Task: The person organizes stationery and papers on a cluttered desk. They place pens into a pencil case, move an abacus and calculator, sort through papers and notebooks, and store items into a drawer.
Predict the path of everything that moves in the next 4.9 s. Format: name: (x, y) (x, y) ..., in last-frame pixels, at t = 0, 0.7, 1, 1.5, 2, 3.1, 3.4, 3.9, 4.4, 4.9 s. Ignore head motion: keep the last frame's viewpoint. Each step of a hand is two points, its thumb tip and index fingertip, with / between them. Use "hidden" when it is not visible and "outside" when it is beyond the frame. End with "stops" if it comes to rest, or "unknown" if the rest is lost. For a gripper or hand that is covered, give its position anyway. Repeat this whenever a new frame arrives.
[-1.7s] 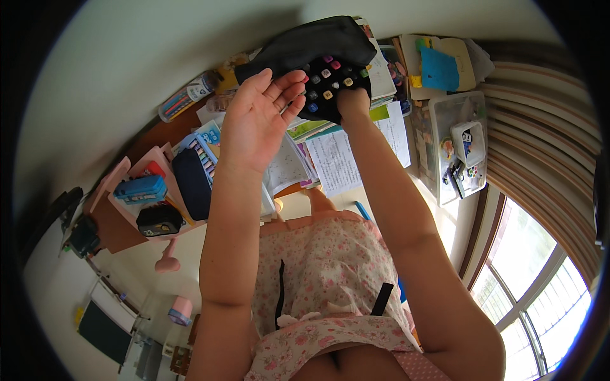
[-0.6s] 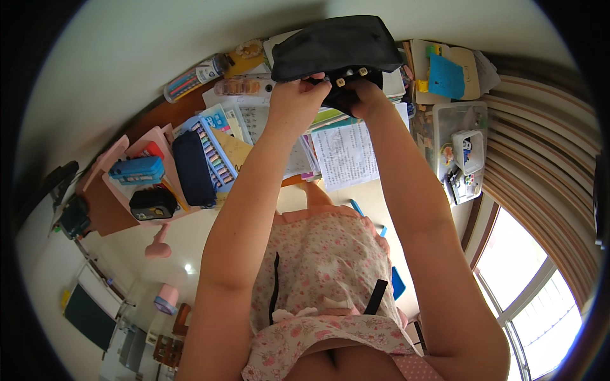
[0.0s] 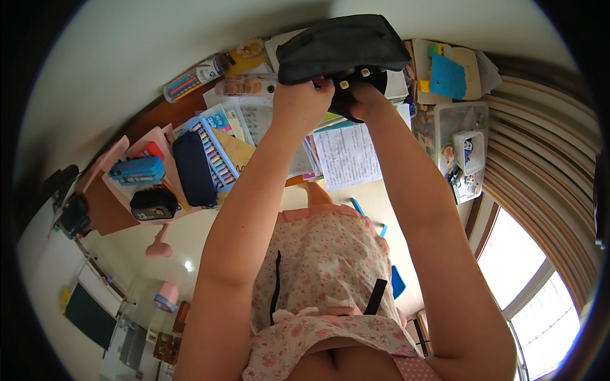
black marker bag: (343, 57) (343, 56) (338, 55) (337, 54) (338, 56) (337, 52) (353, 51) (345, 66) (342, 66) (350, 70)
black markers: hidden (385, 137) (399, 94) (350, 82) (359, 127) (368, 75) hidden hidden hidden hidden
left hand: (328, 81)/(323, 79) (323, 72)/(322, 67) (309, 58)/(311, 62) (306, 61)/(308, 61) (304, 62)/(308, 62) (275, 36)/(288, 45) (308, 58)/(326, 66) (307, 111)/(306, 110) (317, 86)/(276, 52) (358, 81)/(358, 49)
right hand: (335, 74)/(330, 70) (375, 123)/(364, 127) (383, 115)/(386, 114) (351, 85)/(360, 74) (369, 144)/(368, 130) (371, 74)/(377, 66) (416, 39)/(409, 40) (401, 88)/(398, 82) (377, 35)/(365, 26) (392, 51)/(387, 43)

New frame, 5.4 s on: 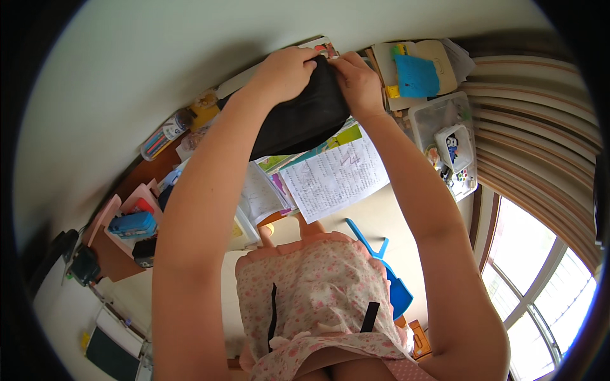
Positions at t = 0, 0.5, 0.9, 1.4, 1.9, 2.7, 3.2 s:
black marker bag: (300, 114) (293, 107) (281, 108) (273, 103) (272, 103) (280, 95) (281, 97)
left hand: (311, 62)/(315, 51) (301, 49)/(303, 47) (299, 45)/(302, 44) (326, 143)/(321, 134) (320, 122)/(316, 122) (264, 156)/(263, 151) (236, 151)/(235, 146)
right hand: (335, 68)/(330, 62) (344, 81)/(338, 77) (312, 132)/(315, 136) (326, 133)/(327, 131) (328, 127)/(328, 122) (337, 101)/(341, 102) (257, 158)/(271, 155)

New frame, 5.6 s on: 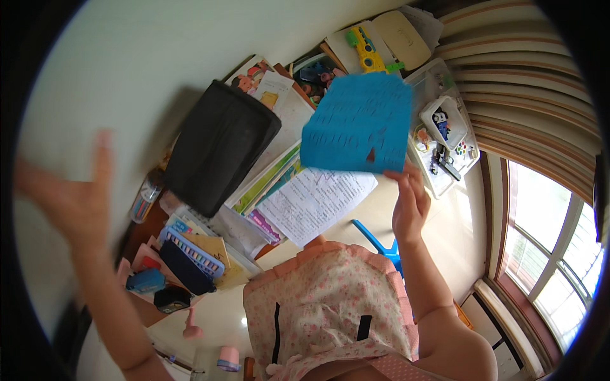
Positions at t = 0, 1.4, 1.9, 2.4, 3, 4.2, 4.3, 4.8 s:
blue paper sheet: (358, 123) outside (228, 378) (218, 380) outside (229, 370) hidden hidden
right hand: (401, 181)/(386, 178) outside outside outside outside (224, 364)/(221, 362) (233, 366)/(233, 364) (265, 378)/(264, 376)

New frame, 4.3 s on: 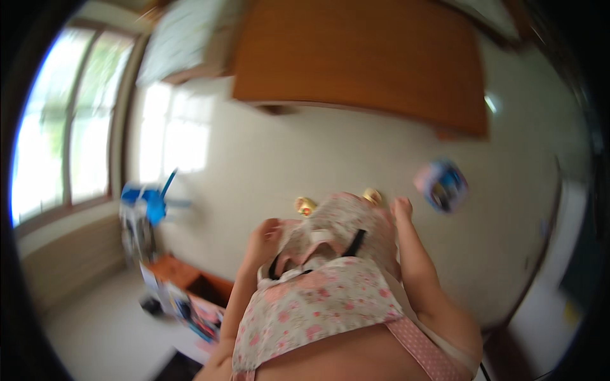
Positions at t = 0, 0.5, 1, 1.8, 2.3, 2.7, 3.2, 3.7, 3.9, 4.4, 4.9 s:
left hand: (279, 229)/(279, 222) (212, 280)/(211, 274) (164, 264)/(165, 263) (154, 287)/(157, 288) (156, 287)/(160, 287) (157, 277)/(161, 278) (174, 252)/(179, 254) (170, 260)/(173, 263) (167, 259)/(169, 263) (163, 275)/(163, 280) (171, 293)/(174, 299)
right hand: (395, 198)/(395, 198) (257, 201)/(258, 201) (142, 212)/(143, 211) (80, 299)/(79, 305) (103, 294)/(103, 297) (143, 269)/(144, 267) (167, 253)/(169, 252) (174, 265)/(177, 264) (170, 265)/(173, 265) (165, 263)/(168, 264) (159, 259)/(162, 259)

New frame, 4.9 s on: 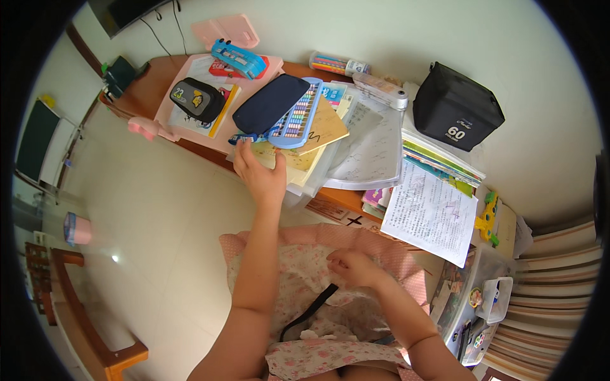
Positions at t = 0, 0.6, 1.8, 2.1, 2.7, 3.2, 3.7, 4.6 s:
navy pencil pouch: (271, 104) (269, 106) (208, 67) (210, 81) (205, 82) stops
blue abacus: (298, 114) (298, 114) (298, 114) (298, 114) (292, 114) (291, 117) (258, 112) (239, 111)
clear tube of colored pens: (339, 65) (339, 65) (339, 65) (339, 65) (339, 65) (339, 65) (339, 65) (327, 48)
left hand: (277, 153)/(248, 139) (253, 126)/(222, 131) (222, 131)/(225, 121) (218, 135)/(217, 129) (232, 132)/(227, 131) (275, 133)/(257, 127) (251, 119)/(258, 116) (234, 124)/(239, 118)
right hand: (331, 266)/(330, 260) (291, 133)/(300, 120) (214, 60)/(211, 54) (214, 74)/(217, 64) (300, 103)/(313, 85) (300, 114)/(311, 103) (327, 76)/(333, 72) (320, 65)/(331, 49)

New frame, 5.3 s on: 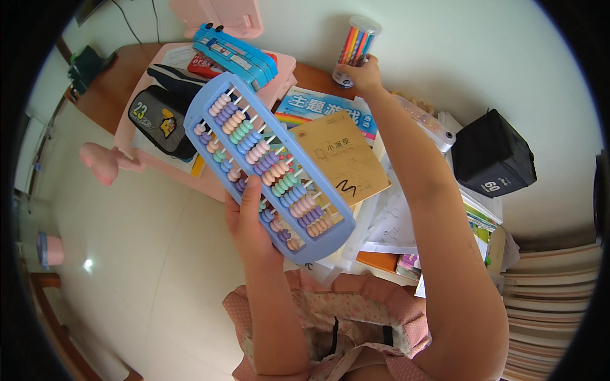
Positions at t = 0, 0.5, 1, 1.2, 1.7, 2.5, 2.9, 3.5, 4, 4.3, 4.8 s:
blue abacus: (270, 169) (277, 171) (313, 127) (341, 63) (301, 59) stops
teal toy calculator: hidden hidden (268, 157) (272, 158) (286, 157) (293, 154) (284, 157) hidden hidden hidden hidden
clear patterned pencil box: (426, 123) (426, 123) (426, 123) (426, 123) (426, 123) (429, 118) (392, 155) (386, 209) (470, 262) (529, 302) (444, 360)
left hand: (254, 178)/(250, 157) (266, 174)/(262, 158) (294, 176)/(283, 155) (292, 177)/(285, 157) (277, 181)/(277, 164) (304, 176)/(302, 163) (322, 178)/(308, 151) (314, 178)/(325, 156) (361, 202)/(372, 171) (353, 189)/(366, 172) (339, 206)/(353, 191)
right hand: (340, 64)/(365, 55) (321, 169)/(308, 168) (363, 159)/(352, 154) (364, 85)/(366, 90) (322, 68)/(332, 69) (405, 133)/(415, 117) (352, 187)/(365, 159) (356, 238)/(377, 199) (405, 265)/(428, 245) (480, 300)/(489, 299) (428, 367)/(433, 370)

